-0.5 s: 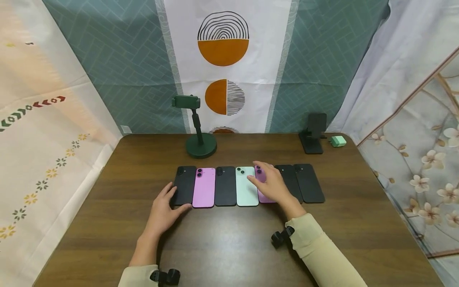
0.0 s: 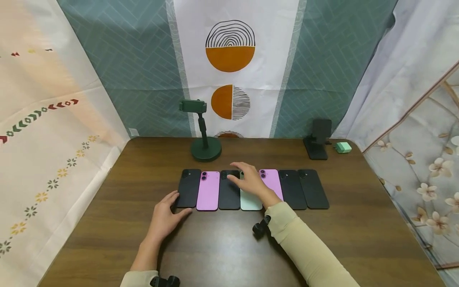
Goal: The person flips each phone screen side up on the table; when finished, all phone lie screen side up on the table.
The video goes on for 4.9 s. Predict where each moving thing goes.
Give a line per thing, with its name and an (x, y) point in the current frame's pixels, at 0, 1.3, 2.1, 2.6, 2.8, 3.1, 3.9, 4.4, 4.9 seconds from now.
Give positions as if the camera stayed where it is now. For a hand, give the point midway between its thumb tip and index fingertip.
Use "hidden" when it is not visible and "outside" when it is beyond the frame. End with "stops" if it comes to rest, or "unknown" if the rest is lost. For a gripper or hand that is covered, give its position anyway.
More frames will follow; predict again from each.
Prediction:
left hand: (182, 201) (184, 199) (185, 198) (184, 197) (184, 197) (184, 196) (182, 192) (178, 192) (173, 195)
right hand: (227, 171) (195, 175) (194, 172) (192, 173) (190, 172) (190, 170) (188, 174) stops

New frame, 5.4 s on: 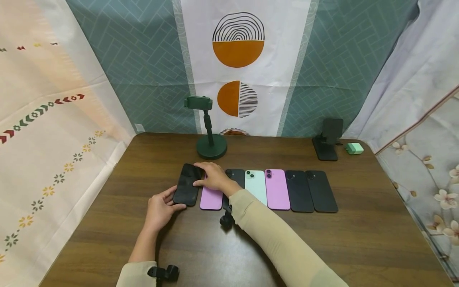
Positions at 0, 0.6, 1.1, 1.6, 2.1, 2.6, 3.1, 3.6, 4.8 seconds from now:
left hand: (179, 196) (179, 198) (182, 195) (199, 194) (207, 196) (211, 198) stops
right hand: (191, 174) (191, 174) (194, 171) (207, 166) (215, 167) (217, 172) stops

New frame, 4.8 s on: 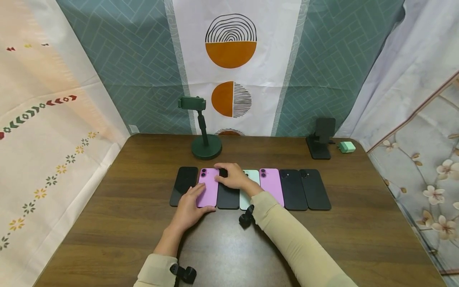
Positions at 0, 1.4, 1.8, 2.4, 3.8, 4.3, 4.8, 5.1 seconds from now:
right hand: (212, 172) (211, 169) (209, 170) (208, 169) (208, 171) (208, 171) (219, 169) (227, 169)

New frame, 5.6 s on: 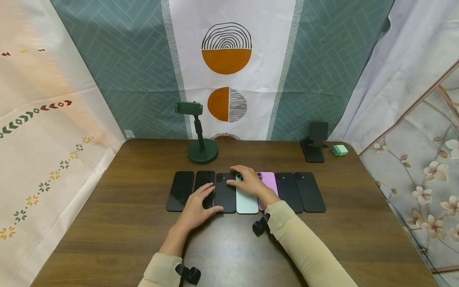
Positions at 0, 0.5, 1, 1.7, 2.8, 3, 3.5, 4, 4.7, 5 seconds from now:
left hand: (217, 197) (226, 200) (228, 202) (229, 201) (230, 201) (231, 200) (230, 196) (226, 194) (223, 192) (220, 193)

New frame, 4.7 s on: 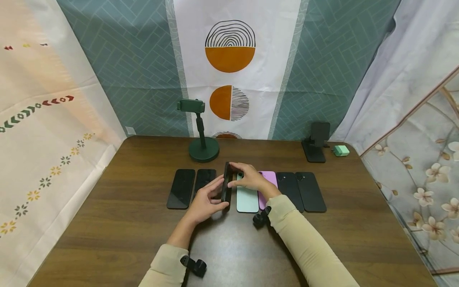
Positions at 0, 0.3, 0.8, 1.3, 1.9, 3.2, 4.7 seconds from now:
left hand: (224, 191) (222, 192) (220, 194) (219, 197) (226, 192) (250, 201) (252, 198)
right hand: (226, 174) (226, 174) (225, 175) (224, 178) (230, 172) (251, 178) (252, 177)

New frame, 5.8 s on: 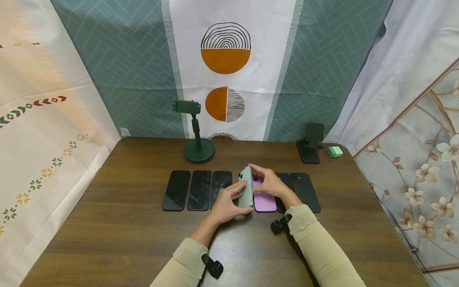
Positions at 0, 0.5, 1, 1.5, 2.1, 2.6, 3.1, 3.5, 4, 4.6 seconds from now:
left hand: (248, 195) (247, 195) (244, 196) (241, 193) (237, 195) (236, 197) (236, 199) (245, 194) (259, 197) (268, 200)
right hand: (246, 178) (244, 179) (243, 179) (241, 178) (241, 179) (241, 180) (242, 180) (249, 176) (261, 178) (266, 180)

